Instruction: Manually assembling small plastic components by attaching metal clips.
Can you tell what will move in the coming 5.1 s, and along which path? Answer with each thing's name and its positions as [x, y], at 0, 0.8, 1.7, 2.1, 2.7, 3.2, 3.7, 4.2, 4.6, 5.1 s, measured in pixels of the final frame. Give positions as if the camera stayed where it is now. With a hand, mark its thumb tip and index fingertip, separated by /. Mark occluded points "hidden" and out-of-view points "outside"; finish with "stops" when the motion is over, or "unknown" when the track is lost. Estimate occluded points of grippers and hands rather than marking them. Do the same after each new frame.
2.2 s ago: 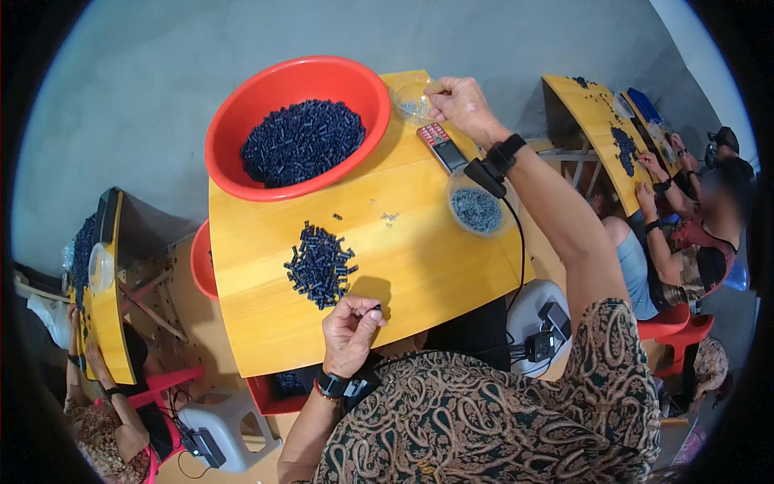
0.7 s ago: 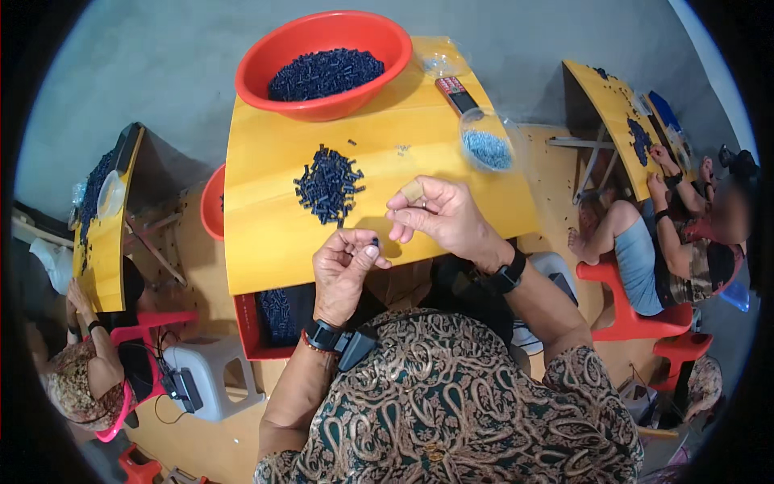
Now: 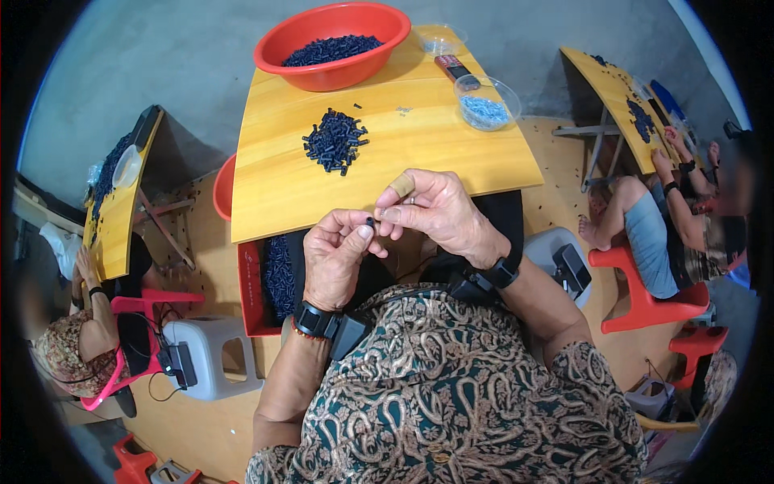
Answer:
dark blue plastic tube: [370, 223] [388, 226] [383, 222] [384, 224] [382, 224] [380, 224] [375, 220] [356, 214] [342, 209] [325, 204]
left hand: [366, 227]/[369, 218] [385, 234]/[383, 222] [380, 228]/[380, 220] [381, 231]/[375, 221] [386, 234]/[381, 227] [375, 228]/[372, 224] [372, 224]/[368, 220] [322, 206]/[318, 202] stops
right hand: [388, 209]/[382, 203] [399, 224]/[395, 215] [404, 211]/[396, 206] [398, 220]/[391, 210] [400, 231]/[389, 216] [394, 228]/[390, 224] [393, 224]/[390, 222] [388, 132]/[383, 124] [377, 121]/[368, 117] [378, 123]/[370, 121]

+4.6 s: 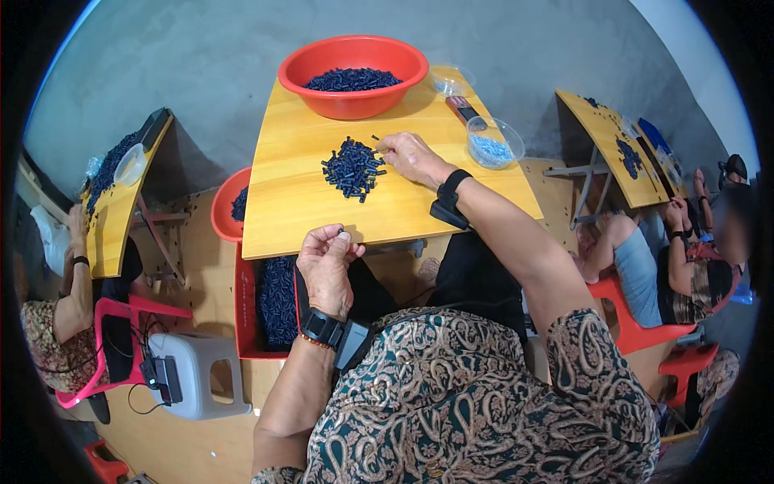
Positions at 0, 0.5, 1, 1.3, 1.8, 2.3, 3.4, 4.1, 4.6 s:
dark blue plastic tube: [358, 235] [341, 229] [364, 231] [389, 240] stops
dark blue plastic tube: hidden [382, 156] [388, 198] [393, 231] [397, 233] hidden hidden hidden hidden
left hand: [344, 234]/[339, 229] [344, 233]/[339, 227] [362, 236]/[359, 228] [388, 245]/[385, 238] [391, 248]/[389, 240] [392, 248]/[391, 242] [386, 249]/[391, 246] stops
right hand: [392, 154]/[383, 149] [393, 155]/[384, 154] [394, 193]/[389, 190] [401, 228]/[393, 223] [404, 230]/[397, 225] [403, 236]/[397, 231] [403, 261]/[388, 238] [405, 245]/[402, 239] [407, 251]/[403, 233]

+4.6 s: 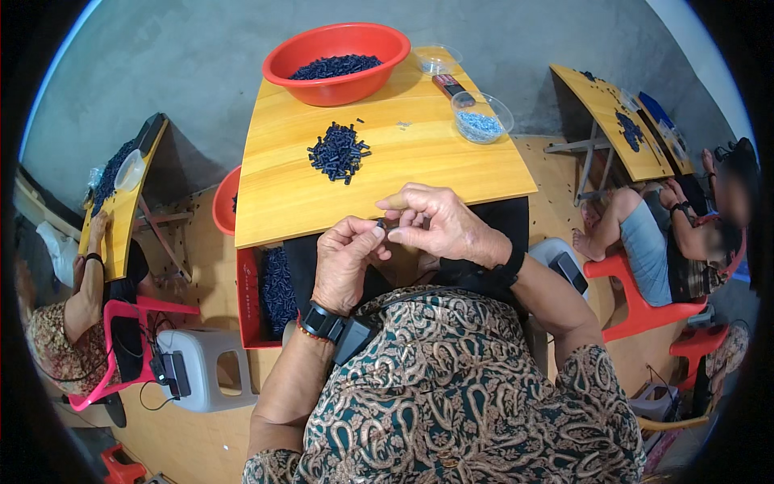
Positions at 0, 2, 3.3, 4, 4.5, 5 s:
dark blue plastic tube: hidden hidden [354, 217] [347, 211] [365, 216] [372, 218]
left hand: [375, 232]/[377, 231] [242, 271]/[250, 267] [354, 222]/[351, 220] [345, 216]/[345, 210] [362, 219]/[362, 213] [368, 224]/[369, 216]
right hand: [394, 232]/[389, 214] [370, 157]/[368, 151] [392, 170]/[386, 167] [411, 127]/[414, 129] [391, 199]/[386, 196] [383, 211]/[376, 208]

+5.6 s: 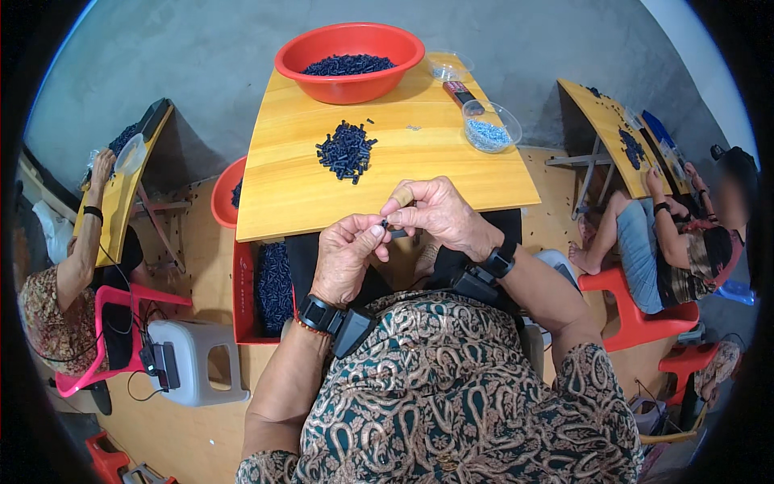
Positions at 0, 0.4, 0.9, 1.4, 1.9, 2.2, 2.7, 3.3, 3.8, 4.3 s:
dark blue plastic tube: [383, 224] [389, 227] [369, 221] [352, 215] [344, 211] [345, 211] [347, 210] [361, 213] [377, 219] [378, 220]
dark blue plastic tube: hidden hidden hidden hidden hidden [370, 167] [387, 158] [386, 188] [382, 210] [380, 213]
left hand: [378, 228]/[383, 221] [383, 230]/[388, 226] [378, 229]/[382, 225] [348, 218]/[349, 213] [341, 215]/[341, 208] [342, 215]/[342, 210] [345, 214]/[345, 208] [357, 218]/[359, 212] [372, 223]/[374, 217] [374, 223]/[376, 218]
right hand: [393, 215]/[386, 211] [398, 221]/[389, 217] [391, 233]/[390, 229] [409, 155]/[403, 150] [380, 156]/[371, 152] [381, 163]/[372, 161] [397, 161]/[393, 156] [392, 188]/[389, 184] [392, 207]/[384, 205] [392, 211]/[383, 210]

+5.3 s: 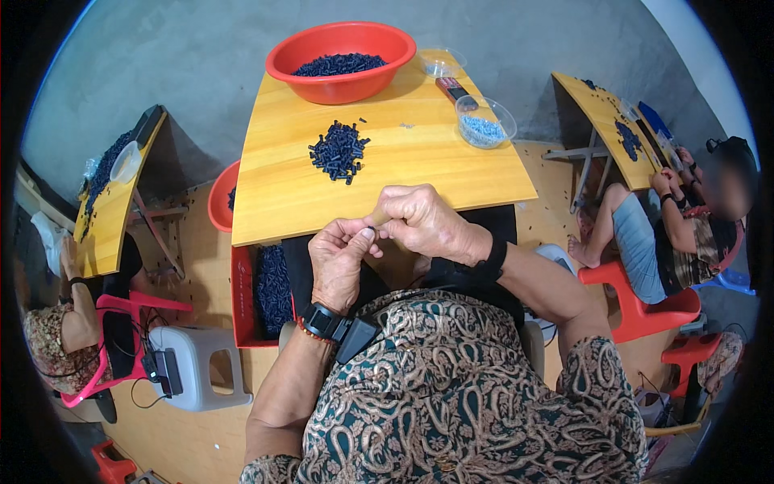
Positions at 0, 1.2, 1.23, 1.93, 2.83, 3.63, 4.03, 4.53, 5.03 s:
dark blue plastic tube: hidden hidden hidden hidden [384, 170] [360, 214] [345, 215] [331, 215] [336, 214]
left hand: [371, 230]/[371, 228] [367, 231]/[375, 234] [368, 231]/[375, 235] [348, 225]/[350, 229] [232, 241]/[221, 246] [360, 222]/[358, 210] [347, 220]/[343, 213] [332, 219]/[330, 215] [336, 218]/[333, 214]
right hand: [385, 229]/[373, 226] [380, 242]/[383, 226] [380, 243]/[384, 227] [362, 242]/[362, 225] [389, 170]/[381, 168] [369, 211]/[366, 200] [373, 220]/[369, 214] [439, 135]/[432, 127] [424, 131]/[418, 129]

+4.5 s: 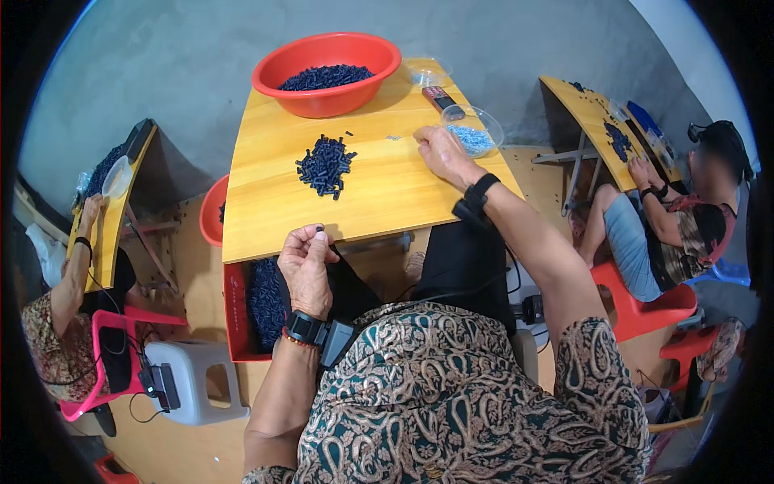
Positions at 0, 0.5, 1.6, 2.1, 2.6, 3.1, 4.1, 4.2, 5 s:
dark blue plastic tube: [319, 229] [324, 228] [347, 231] [352, 232] [357, 235] [351, 234] [340, 230] stops
left hand: [321, 233]/[319, 228] [324, 232]/[321, 227] [345, 236]/[344, 229] [352, 239]/[350, 231] [356, 240]/[355, 233] [353, 240]/[354, 236] [338, 235]/[338, 233] stops
right hand: [426, 145]/[419, 137] [412, 141]/[405, 139] [390, 182]/[388, 179] [360, 221]/[359, 218] [361, 230]/[358, 231] [367, 240]/[360, 237] [372, 163]/[362, 155] [372, 160]/[362, 153] [366, 145]/[360, 145]

